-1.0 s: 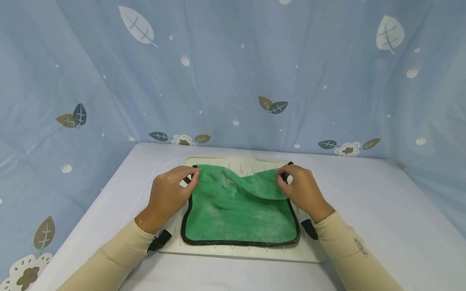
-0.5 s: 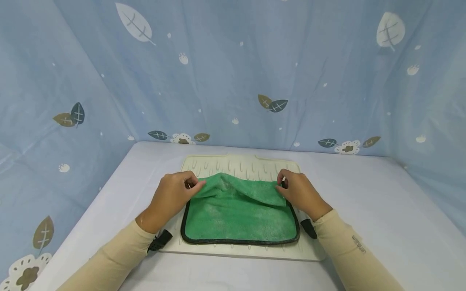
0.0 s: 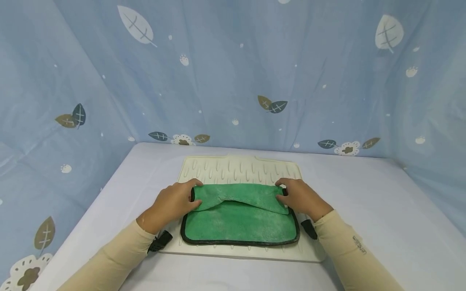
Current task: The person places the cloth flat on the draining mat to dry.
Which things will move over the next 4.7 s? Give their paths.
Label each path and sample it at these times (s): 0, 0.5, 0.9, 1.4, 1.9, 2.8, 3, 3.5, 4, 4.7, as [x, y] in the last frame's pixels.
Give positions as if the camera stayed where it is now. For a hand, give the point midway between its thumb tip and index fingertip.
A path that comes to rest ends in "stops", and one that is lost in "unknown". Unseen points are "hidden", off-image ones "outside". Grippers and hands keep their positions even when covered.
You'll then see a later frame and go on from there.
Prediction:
green cloth with black trim: [240, 214] [239, 214] [240, 210] [240, 212] [240, 210] [239, 201] stops
left hand: [199, 195] [200, 196] [198, 183] [196, 189] [201, 183] [202, 160] [203, 159] [201, 161] [205, 180] [214, 237]
right hand: [275, 192] [275, 191] [276, 186] [276, 187] [274, 180] [271, 167] [271, 167] [269, 170] [267, 194] [256, 237]

